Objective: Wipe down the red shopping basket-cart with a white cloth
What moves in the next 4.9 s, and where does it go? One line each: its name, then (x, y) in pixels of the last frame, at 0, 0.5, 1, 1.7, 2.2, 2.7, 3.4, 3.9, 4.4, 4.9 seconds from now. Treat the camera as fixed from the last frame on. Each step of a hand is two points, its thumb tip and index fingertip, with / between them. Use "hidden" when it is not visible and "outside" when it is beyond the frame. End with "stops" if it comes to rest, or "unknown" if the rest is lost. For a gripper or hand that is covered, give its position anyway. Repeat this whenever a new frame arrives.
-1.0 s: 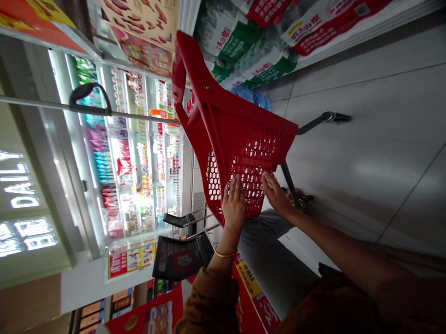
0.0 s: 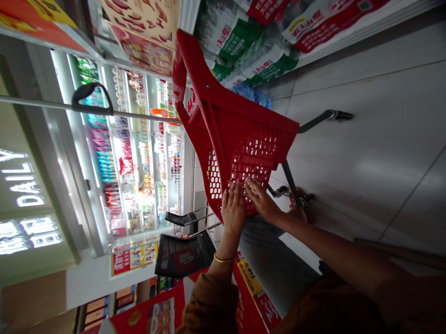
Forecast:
small white cloth: (247, 185) (260, 185) (265, 185) (244, 186) (236, 187) (238, 189) (257, 195) (261, 195) (252, 200) (242, 204)
left hand: (241, 200)/(244, 185) (241, 200)/(242, 185) (239, 200)/(241, 185) (240, 201)/(241, 186) (235, 203)/(235, 188) (238, 207)/(237, 192) (245, 210)/(247, 196) (245, 211)/(247, 196) (242, 213)/(244, 199) (236, 216)/(237, 201)
right hand: (250, 195)/(244, 185) (261, 196)/(255, 186) (265, 195)/(261, 184) (246, 201)/(242, 190) (238, 201)/(233, 189) (242, 204)/(237, 193) (260, 205)/(255, 195) (260, 206)/(258, 195) (251, 212)/(250, 202) (244, 216)/(239, 206)

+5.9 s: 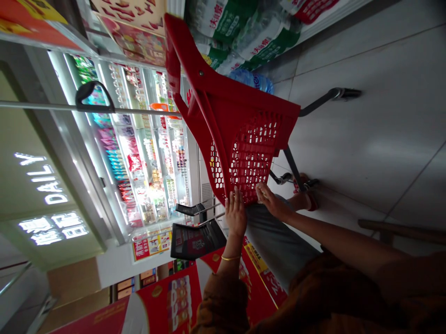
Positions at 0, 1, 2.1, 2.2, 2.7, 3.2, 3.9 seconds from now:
small white cloth: (259, 190) (238, 199) (254, 194) (256, 193) (266, 196) (255, 198) (232, 198)
left hand: (238, 206)/(240, 191) (236, 208)/(234, 195) (238, 206)/(233, 192) (239, 206)/(234, 192) (239, 205)/(232, 194) (238, 205)/(226, 197) (233, 210)/(225, 198)
right hand: (263, 199)/(256, 190) (244, 212)/(234, 204) (263, 201)/(251, 197) (264, 201)/(253, 195) (267, 198)/(263, 186) (256, 200)/(252, 187) (241, 207)/(227, 203)

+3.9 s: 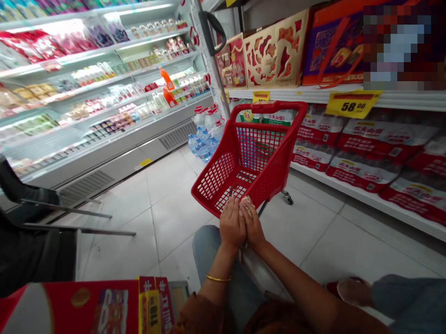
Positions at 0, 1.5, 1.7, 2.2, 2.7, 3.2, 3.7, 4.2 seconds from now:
red shopping basket-cart: (247, 169) (247, 169) (247, 169) (247, 169) (249, 167) (262, 169) (273, 171) (279, 170)
small white cloth: (245, 203) (242, 196) (246, 190) (250, 184) (249, 190) (255, 199) (261, 198) (274, 197)
left hand: (240, 214)/(238, 198) (242, 212)/(235, 206) (242, 212)/(235, 207) (238, 206)/(239, 206) (254, 199)/(247, 190) (258, 206)/(251, 195) (260, 211)/(254, 201) (258, 210)/(256, 205)
right hand: (242, 217)/(241, 204) (246, 205)/(236, 199) (251, 197)/(240, 192) (252, 191)/(244, 188) (254, 195)/(246, 193) (258, 202)/(250, 198) (262, 207)/(253, 202) (279, 201)/(269, 196)

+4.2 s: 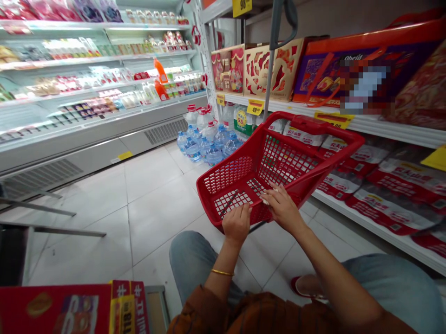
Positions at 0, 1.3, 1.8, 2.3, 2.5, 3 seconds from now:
small white cloth: (265, 198) (260, 198) (273, 192) (266, 194) (266, 192) (270, 194)
left hand: (250, 208)/(248, 204) (254, 208)/(252, 201) (251, 205)/(250, 200) (248, 202)/(248, 194) (262, 199)/(263, 191) (266, 200)/(265, 196)
right hand: (269, 201)/(261, 197) (264, 205)/(256, 199) (273, 195)/(267, 190) (269, 196)/(262, 192) (268, 197)/(262, 191) (273, 197)/(266, 192)

